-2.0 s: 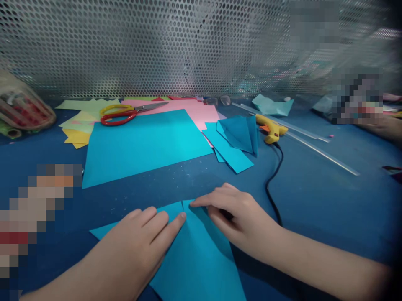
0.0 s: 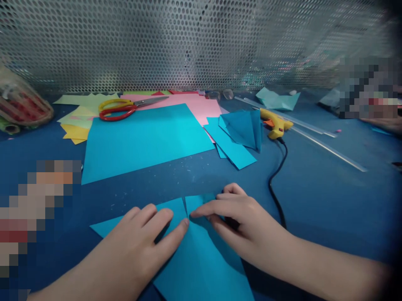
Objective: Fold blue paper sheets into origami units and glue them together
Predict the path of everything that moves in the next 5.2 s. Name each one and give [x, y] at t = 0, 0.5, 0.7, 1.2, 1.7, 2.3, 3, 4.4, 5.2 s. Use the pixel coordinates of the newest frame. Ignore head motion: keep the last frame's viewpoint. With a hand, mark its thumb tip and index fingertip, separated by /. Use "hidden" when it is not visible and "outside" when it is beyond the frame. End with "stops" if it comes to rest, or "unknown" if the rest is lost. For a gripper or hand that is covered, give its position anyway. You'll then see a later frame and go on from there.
creased blue origami paper: [182, 255] [184, 259] [186, 257] [180, 242] [184, 241] [172, 223] [174, 234] [163, 199] [159, 195]
blue paper strip: hidden [217, 248] [218, 246] [214, 232] [214, 233] [214, 234] [216, 236] [211, 207] [209, 201]
left hand: [152, 231]/[185, 221] [159, 231]/[187, 227] [167, 237]/[189, 226] [182, 262]/[187, 211] [178, 249]/[189, 214] [184, 252]/[193, 224] [176, 266]/[198, 232] [169, 240]/[194, 239] [164, 238]/[196, 237]
right hand: [210, 212]/[189, 219] [210, 212]/[190, 219] [209, 209]/[189, 216] [204, 202]/[191, 204] [209, 206]/[189, 210] [206, 209]/[190, 212] [207, 217]/[192, 215] [211, 229]/[194, 232] [207, 221]/[192, 223]

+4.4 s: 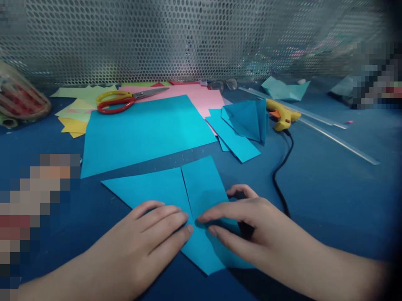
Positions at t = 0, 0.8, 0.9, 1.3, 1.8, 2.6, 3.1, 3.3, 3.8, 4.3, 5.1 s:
creased blue origami paper: [162, 192] [159, 188] [159, 189] [159, 191] [159, 190] [159, 190] [160, 189] [159, 186] [155, 186] stops
blue paper strip: [212, 201] [210, 195] [210, 195] [208, 194] [208, 195] [211, 197] [210, 196] [213, 197] [203, 185] [205, 187] [206, 187]
left hand: [168, 234]/[194, 232] [163, 232]/[196, 231] [170, 237]/[195, 232] [174, 246]/[195, 239] [181, 248]/[198, 240] [176, 248]/[201, 240] [178, 251]/[200, 237] [158, 226]/[190, 220] [160, 234]/[196, 233] [168, 242]/[200, 232] [172, 250]/[204, 240]
right hand: [212, 223]/[195, 226] [208, 215]/[192, 217] [208, 214]/[192, 217] [206, 218]/[192, 214] [207, 221]/[191, 212] [210, 222]/[189, 216] [208, 223]/[191, 214] [213, 223]/[192, 217] [215, 206]/[197, 210] [216, 211]/[197, 213] [220, 208]/[200, 214]

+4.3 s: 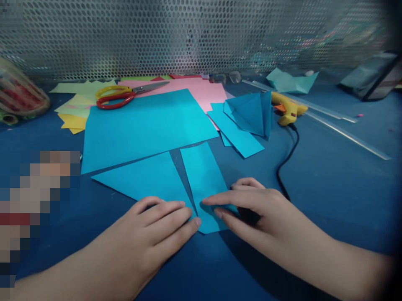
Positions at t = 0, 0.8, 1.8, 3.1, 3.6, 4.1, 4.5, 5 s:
creased blue origami paper: [154, 182] [155, 182] [169, 208] [172, 223] [182, 218] [183, 220] [184, 216] [185, 224]
blue paper strip: [205, 182] [207, 182] [230, 134] stops
left hand: [168, 238]/[201, 227] [172, 245]/[204, 235] [121, 222]/[152, 208] unknown
right hand: [217, 206]/[197, 208] [221, 204]/[200, 209] [233, 171]/[223, 143] [225, 246]/[229, 259] [209, 195]/[245, 218] [214, 193]/[253, 220] [214, 191]/[244, 214] [215, 199]/[232, 216]

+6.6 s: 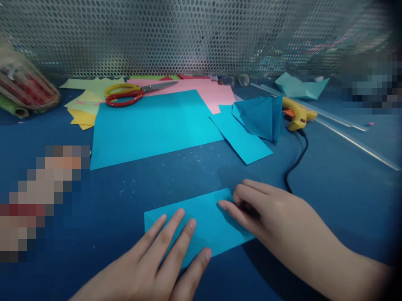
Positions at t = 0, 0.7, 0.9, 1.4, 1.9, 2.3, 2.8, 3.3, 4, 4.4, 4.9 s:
creased blue origami paper: [199, 226] [198, 228] [197, 229] [197, 230] [195, 231] [196, 231] [203, 239] [201, 221] [202, 208] [194, 210] [193, 206]
left hand: [191, 277]/[206, 248] [173, 285]/[186, 263] [153, 283]/[179, 264] [160, 292]/[169, 280] [152, 288]/[165, 279] [170, 279]/[185, 259] [153, 262]/[207, 230] [185, 291]/[218, 271] [179, 280]/[188, 251] [132, 263]/[170, 237] [140, 256]/[167, 231]
right hand: [221, 199]/[244, 217] [217, 199]/[248, 213] [217, 201]/[249, 214] [225, 283]/[198, 277] [250, 258]/[266, 275] [246, 245]/[232, 235] [232, 225]/[206, 200] outside/[214, 293] [202, 273]/[195, 255] [204, 222]/[205, 236] [195, 215]/[212, 236]

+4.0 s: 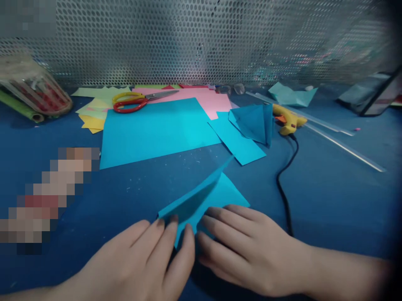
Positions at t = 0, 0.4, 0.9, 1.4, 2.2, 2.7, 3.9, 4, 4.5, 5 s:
creased blue origami paper: [202, 199] [196, 200] [195, 198] [196, 200] [192, 195] [191, 200] [190, 196] [192, 200] stops
left hand: [183, 256]/[191, 236] [145, 239]/[175, 222] [151, 237]/[172, 218] [153, 244]/[164, 242] [154, 238]/[166, 219] [156, 239]/[165, 225] [150, 239]/[164, 218] [151, 240]/[163, 223] [150, 238]/[163, 219] [149, 243]/[167, 223]
right hand: [203, 249]/[196, 239] [205, 211]/[205, 224] [196, 207]/[212, 225] [202, 201]/[205, 210] [199, 198]/[214, 215] [199, 200]/[210, 213] [199, 198]/[213, 215] [201, 201]/[215, 216] [201, 200]/[215, 214] [200, 203]/[219, 216]

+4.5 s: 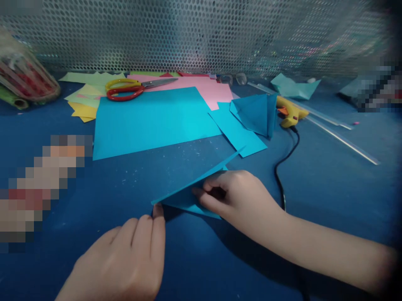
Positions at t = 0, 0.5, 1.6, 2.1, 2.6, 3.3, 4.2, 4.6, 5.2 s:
creased blue origami paper: [190, 191] [191, 191] [191, 190] [191, 187] [193, 187] [193, 190] [203, 191] [201, 210] [200, 218]
left hand: [145, 231]/[160, 212] [144, 237]/[164, 216] [147, 239]/[172, 213] [149, 242]/[177, 216] [151, 243]/[182, 214] [164, 239]/[186, 217] [167, 231]/[191, 216] [180, 238]/[177, 199] [155, 206]/[186, 197]
right hand: [199, 192]/[214, 206] [199, 195]/[218, 208] [201, 196]/[211, 205] [198, 189]/[211, 201] [198, 190]/[213, 199] [192, 204]/[219, 207] [213, 166]/[207, 161] [215, 193]/[216, 196] [210, 172]/[200, 157]

